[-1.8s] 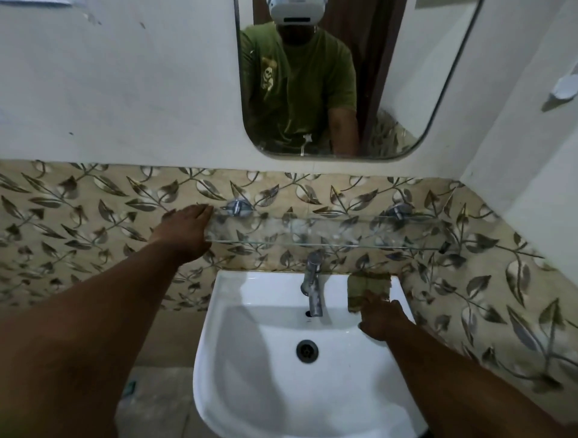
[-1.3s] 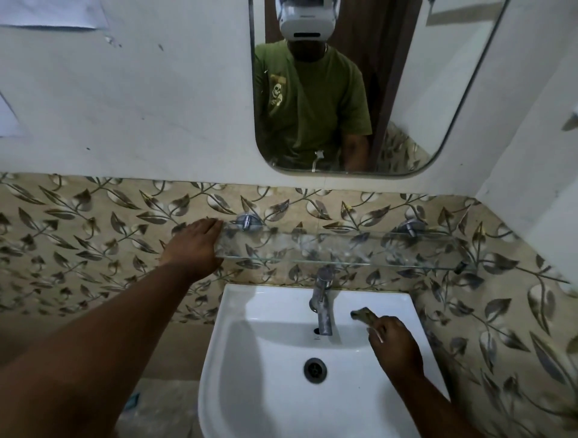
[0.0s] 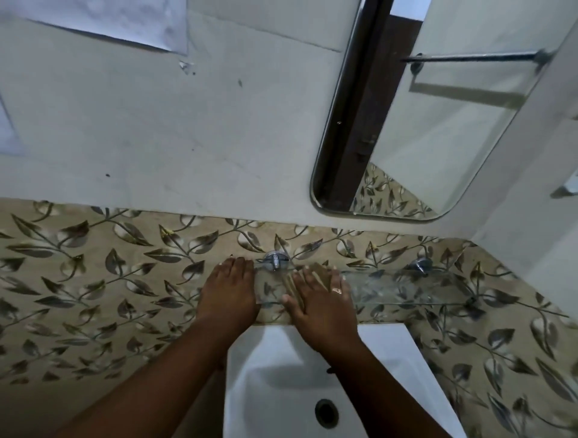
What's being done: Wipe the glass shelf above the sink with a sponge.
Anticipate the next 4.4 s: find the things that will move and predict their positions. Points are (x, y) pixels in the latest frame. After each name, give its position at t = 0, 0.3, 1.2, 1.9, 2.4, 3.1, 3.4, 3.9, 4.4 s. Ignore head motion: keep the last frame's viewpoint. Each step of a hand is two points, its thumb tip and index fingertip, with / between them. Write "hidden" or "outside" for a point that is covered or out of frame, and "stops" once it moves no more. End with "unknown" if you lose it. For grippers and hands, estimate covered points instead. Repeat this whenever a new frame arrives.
olive green sponge pad: (305, 284) (294, 282) (376, 277) (387, 277) (404, 300) (405, 301) (389, 279) (343, 276) (356, 279)
left hand: (260, 299)/(248, 257) (255, 297)/(244, 262) (277, 302)/(256, 258) (272, 310)/(250, 267) stops
right hand: (284, 295)/(295, 268) (273, 296)/(288, 266) (342, 316)/(350, 267) (361, 290)/(367, 260) (386, 318)/(388, 278) (380, 327)/(390, 279) (364, 291)/(374, 260) (300, 306)/(324, 264) (341, 330)/(345, 266)

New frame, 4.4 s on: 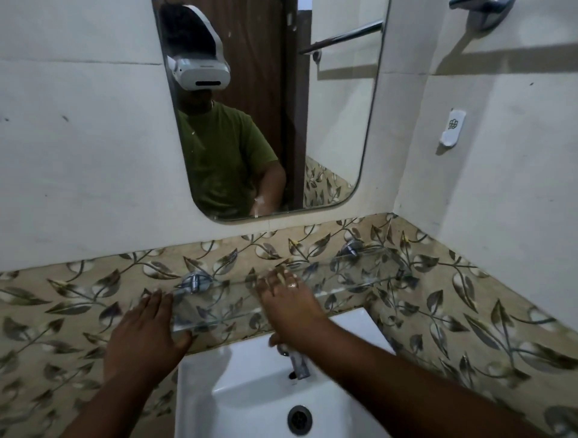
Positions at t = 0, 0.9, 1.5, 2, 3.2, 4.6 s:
olive green sponge pad: (276, 282) (260, 285) (249, 286) (260, 306) (231, 289) (250, 285)
left hand: (187, 337)/(163, 300) (185, 337)/(161, 299) (182, 342)/(160, 302) (183, 341)/(162, 302) (157, 347)/(160, 300) (163, 351)/(161, 303)
right hand: (269, 338)/(262, 272) (268, 325)/(234, 273) (243, 317)/(236, 276) (262, 336)/(250, 282) (223, 315)/(217, 280) (241, 304)/(238, 288)

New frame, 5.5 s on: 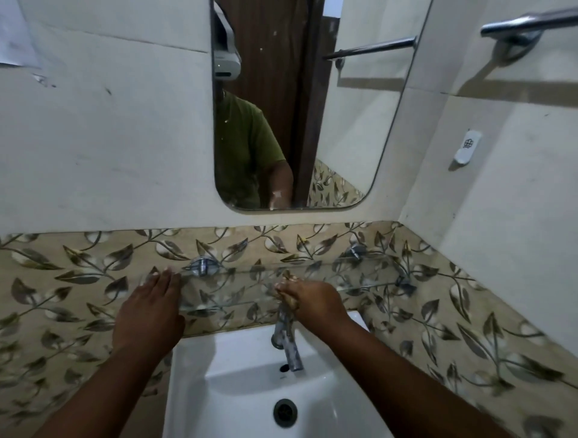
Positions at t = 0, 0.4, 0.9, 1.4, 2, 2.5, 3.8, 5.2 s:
olive green sponge pad: (287, 287) (290, 265) (344, 265) (356, 275) (361, 279) (353, 284) (375, 268) (229, 283)
right hand: (289, 304)/(278, 288) (291, 274)/(285, 267) (342, 269)/(335, 262) (354, 280)/(348, 270) (361, 285)/(354, 273) (350, 288)/(344, 277) (374, 272)/(374, 269) (224, 290)/(226, 287)

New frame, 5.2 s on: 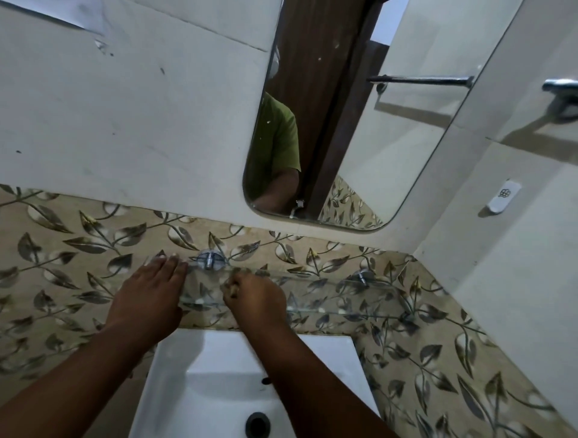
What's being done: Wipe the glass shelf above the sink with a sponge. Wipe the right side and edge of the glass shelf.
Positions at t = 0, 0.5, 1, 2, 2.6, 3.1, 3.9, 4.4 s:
olive green sponge pad: (235, 284) (217, 302) (237, 352) (214, 294) (221, 298) (251, 307) (288, 297) (299, 300)
left hand: (171, 319)/(176, 268) (169, 320)/(184, 266) (166, 306)/(189, 260) (175, 301)/(192, 257) (166, 297)/(188, 254) (172, 303)/(188, 257) (146, 328)/(186, 276) (157, 315)/(190, 280)
right hand: (228, 289)/(231, 287) (205, 307)/(211, 302) (263, 344)/(235, 331) (253, 299)/(217, 279) (257, 301)/(226, 284) (283, 317)/(254, 292) (321, 311)/(296, 288) (331, 313)/(292, 291)

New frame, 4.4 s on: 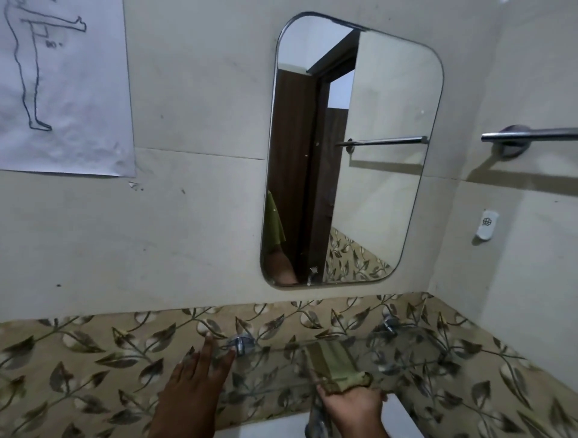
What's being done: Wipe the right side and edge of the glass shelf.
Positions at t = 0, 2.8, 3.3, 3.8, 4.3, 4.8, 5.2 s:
olive green sponge pad: (335, 366) hidden hidden hidden (316, 348) (321, 373) (284, 360)

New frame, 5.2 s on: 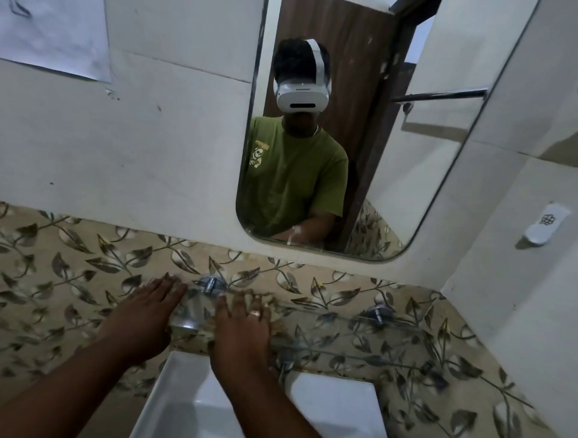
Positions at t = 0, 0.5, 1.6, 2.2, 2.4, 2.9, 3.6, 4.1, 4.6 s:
olive green sponge pad: (244, 312) (297, 323) (327, 330) (341, 337) (333, 325) (355, 328) (337, 432) (377, 377) (348, 415)
left hand: (165, 336)/(183, 281) (161, 335)/(181, 286) (156, 344)/(180, 291) (155, 349)/(178, 296) (156, 353)/(178, 298) (154, 355)/(176, 299) (157, 342)/(181, 290) (159, 343)/(182, 289) (161, 338)/(183, 287)
right hand: (217, 339)/(225, 294) (242, 362)/(280, 307) (318, 336)/(313, 316) (336, 336)/(330, 323) (324, 322)/(321, 309) (347, 326)/(342, 315) (362, 403)/(332, 404) (363, 382)/(373, 366) outside/(335, 392)

